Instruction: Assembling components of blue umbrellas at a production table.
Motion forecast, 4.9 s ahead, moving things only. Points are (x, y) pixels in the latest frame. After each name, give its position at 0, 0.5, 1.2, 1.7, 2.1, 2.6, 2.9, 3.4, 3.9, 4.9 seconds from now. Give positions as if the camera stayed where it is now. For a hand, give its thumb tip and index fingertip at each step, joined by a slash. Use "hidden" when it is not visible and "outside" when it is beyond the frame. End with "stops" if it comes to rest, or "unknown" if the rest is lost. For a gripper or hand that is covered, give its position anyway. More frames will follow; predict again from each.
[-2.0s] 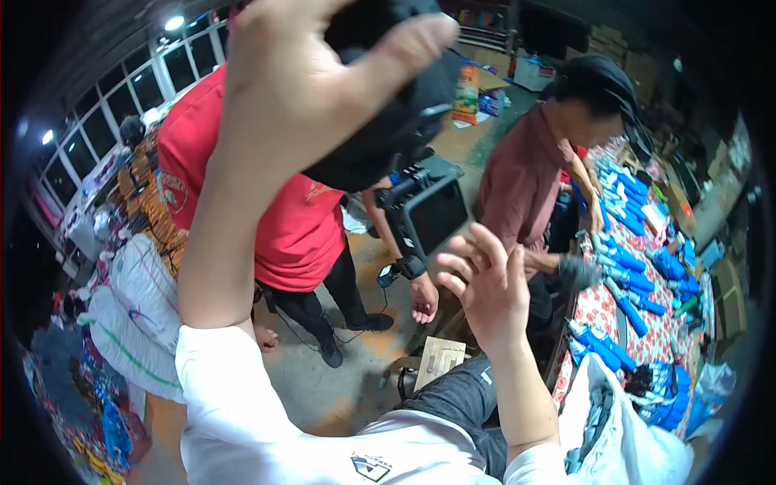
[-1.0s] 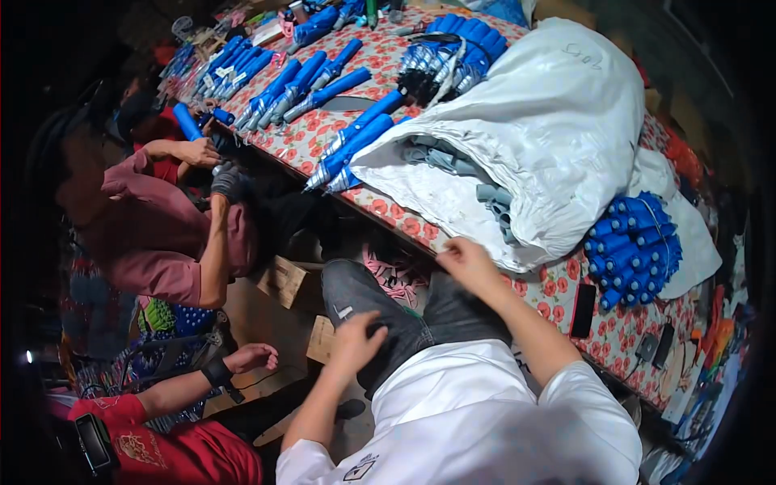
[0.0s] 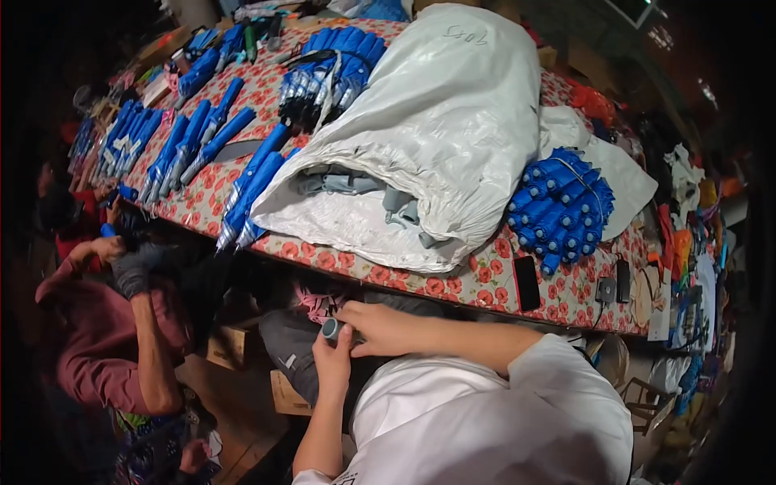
blue folding umbrella: hidden hidden (383, 292) (338, 221) (424, 124) (470, 218) (432, 199) (410, 153) (274, 99) outside
gray plastic umbrella handle: (331, 329) (340, 356) (356, 352) (336, 383) (327, 376) (326, 360) (317, 359) (324, 355) (303, 357) (328, 396)
left hand: (346, 330)/(344, 323) (356, 357)/(351, 351) (362, 341)/(348, 343) (345, 366)/(334, 367) (350, 357)/(333, 357) (349, 350)/(331, 351) (331, 351)/(319, 354) (337, 344)/(325, 352) (327, 344)/(312, 341) (199, 467)/(247, 471)
right hand: (356, 346)/(340, 322) (571, 189)/(565, 170) (451, 252)/(434, 211) (317, 357)/(295, 333) (366, 250)/(364, 299) (356, 327)/(346, 348) (306, 339)/(311, 347) (317, 328)/(319, 324) (286, 372)/(269, 323) (327, 390)/(322, 396)

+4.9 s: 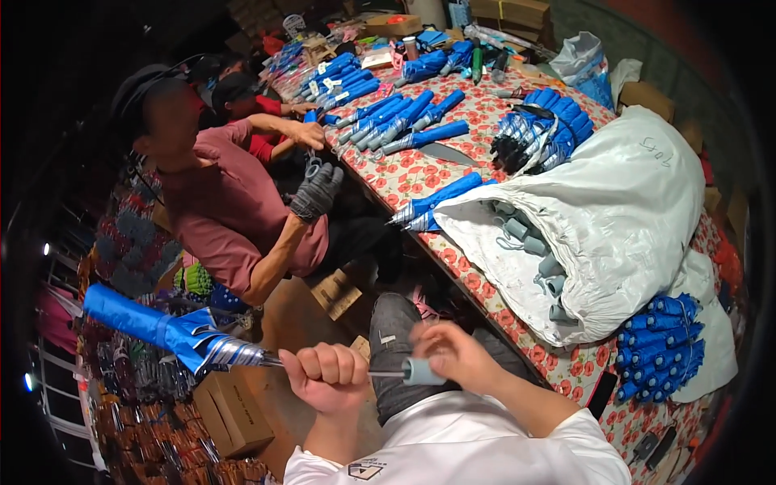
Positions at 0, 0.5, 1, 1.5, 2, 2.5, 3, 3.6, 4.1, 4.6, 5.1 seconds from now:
blue folding umbrella: (194, 339) (182, 334) (427, 177) (560, 198) (655, 225) (631, 215) (604, 213) (455, 265) (429, 151) stops
gray plastic umbrella handle: (423, 371) (433, 388) (438, 399) (443, 413) (457, 383) (457, 375) (445, 342) (436, 345) (395, 173) stops
gray plastic umbrella handle: hidden hidden hidden hidden hidden hidden hidden hidden hidden (469, 338) (440, 363)
left hand: (276, 347)/(311, 379) (285, 368)/(320, 394) (415, 335)/(419, 350) (462, 367)/(476, 381) (438, 367)/(464, 400) (458, 379)/(464, 357) (455, 366)/(453, 349) (434, 370)/(438, 359) (416, 370)/(414, 358) (466, 339)/(469, 323) (438, 362)/(439, 351)
right hand: (428, 366)/(417, 369) (423, 361)/(419, 359) (435, 307)/(409, 315) (528, 298)/(498, 340) (610, 288)/(574, 328) (588, 248)/(558, 290) (579, 261)/(541, 298) (427, 309)/(426, 308) (490, 248)/(493, 238) (468, 343)/(475, 326) (658, 331)/(661, 312)

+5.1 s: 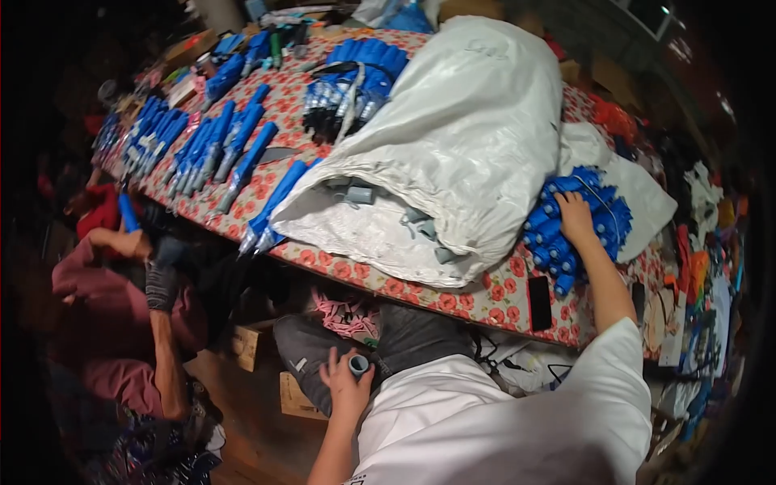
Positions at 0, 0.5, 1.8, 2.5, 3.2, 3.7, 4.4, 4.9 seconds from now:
blue folding umbrella: hidden (557, 211) (470, 130) (479, 196) (443, 129) (107, 291) (153, 432) (145, 450)
gray plastic umbrella handle: (359, 365) (356, 362) (371, 374) (345, 354) (353, 333) (332, 312) (346, 373) (334, 372)
left hand: (357, 364)/(350, 355) (372, 362)/(363, 352) (384, 370)/(372, 366) (354, 349)/(338, 350) (361, 341)/(347, 343) (216, 374)/(250, 372) (229, 412)/(269, 423) (250, 426)/(287, 431)
right hand: (567, 214)/(560, 196) (565, 222)/(560, 200) (447, 167)/(420, 198) (328, 333)/(329, 347) (348, 303)/(348, 274) (329, 350)/(320, 328) (330, 383)/(321, 364) (341, 395)/(329, 380)

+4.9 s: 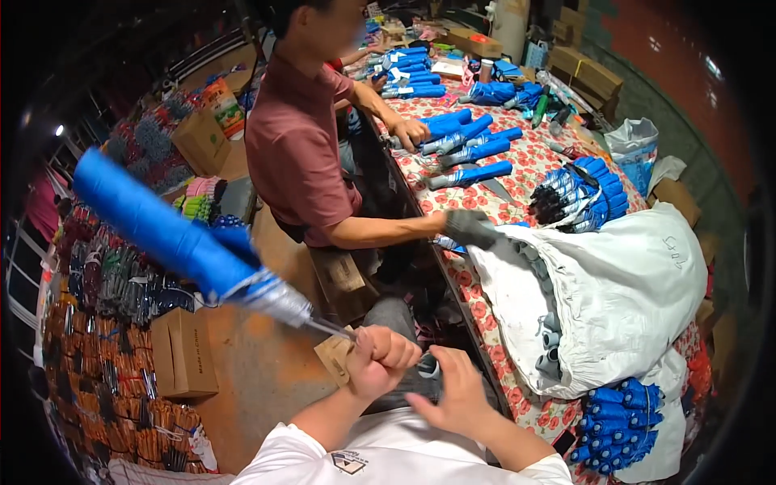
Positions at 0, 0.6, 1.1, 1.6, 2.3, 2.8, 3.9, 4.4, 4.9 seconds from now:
blue folding umbrella: (212, 257) (600, 273) (626, 280) (645, 303) (570, 277) (471, 183) stops
gray plastic umbrella handle: (429, 367) (440, 364) (448, 361) (456, 371) (439, 376) (443, 192) stops
blue folding umbrella: hidden hidden hidden hidden hidden hidden (609, 400) (602, 403) (574, 386)
gray plastic umbrella handle: hidden hidden hidden hidden hidden hidden (429, 371) (429, 377) (458, 387)
left hand: (379, 348)/(380, 375) (469, 360)/(464, 365) (457, 386)/(459, 361) (464, 363)/(465, 340) (441, 395)/(442, 386) (415, 374)/(415, 365) (431, 387)/(441, 376) (430, 391)/(436, 379) (471, 396)/(467, 386)
right hand: (421, 386)/(421, 369) (533, 311)/(501, 341) (609, 314)/(575, 337) (612, 323)/(572, 339) (531, 301)/(514, 305) (463, 230)/(463, 238) (607, 403)/(613, 407) (595, 420)/(609, 402) (601, 393)/(617, 365)

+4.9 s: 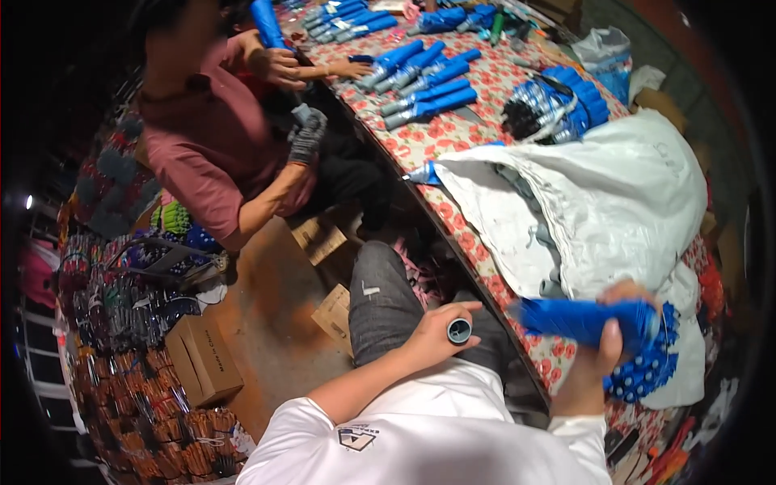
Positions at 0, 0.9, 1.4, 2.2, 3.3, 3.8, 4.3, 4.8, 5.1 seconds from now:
blue folding umbrella: (582, 321) (622, 248) (576, 190) (626, 297) (591, 198) (615, 237) (613, 235) (614, 183) (296, 123)
gray plastic umbrella handle: (458, 330) (435, 338) (408, 343) (427, 327) (432, 323) (432, 324) (430, 339) (442, 329) (439, 332)
left hand: (475, 337)/(468, 327) (455, 337)/(447, 331) (435, 353)/(422, 342) (447, 327)/(438, 317) (450, 328)/(441, 312) (432, 342)/(461, 341) (430, 347)/(451, 317) (449, 329)/(463, 314) (424, 283)/(433, 291)
right hand: (614, 329)/(629, 294) (607, 247)/(585, 242) (565, 251)/(505, 236) (556, 318)/(497, 329) (578, 227)/(544, 248) (608, 247)/(582, 280) (603, 244)/(581, 275) (581, 229)/(545, 277) (442, 277)/(432, 261)

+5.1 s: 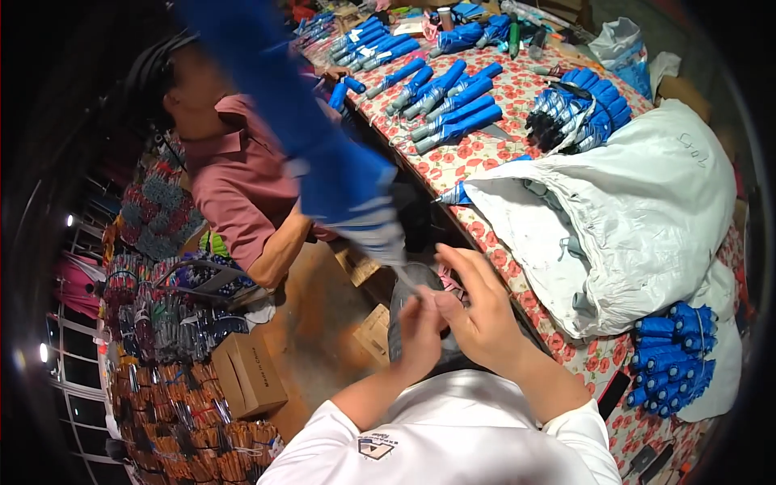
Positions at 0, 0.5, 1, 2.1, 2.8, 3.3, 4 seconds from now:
blue folding umbrella: (321, 158) (228, 249) (201, 314) (233, 284) (311, 336) (313, 288) (299, 245)
gray plastic umbrella handle: (463, 345) (453, 349) (443, 326) (460, 368) (406, 330) (390, 331) (454, 389)
left hand: (446, 298)/(455, 305) (343, 295)/(371, 334) (342, 311)/(375, 344) (404, 356)/(408, 379) (330, 341)/(351, 358) (317, 333)/(334, 349) (395, 341)/(404, 371)
right hand: (453, 291)/(448, 276) (456, 340)/(464, 316) (454, 325)/(450, 317) (441, 344)/(442, 323) (406, 338)/(389, 330) (390, 344)/(373, 331) (439, 383)/(440, 370)

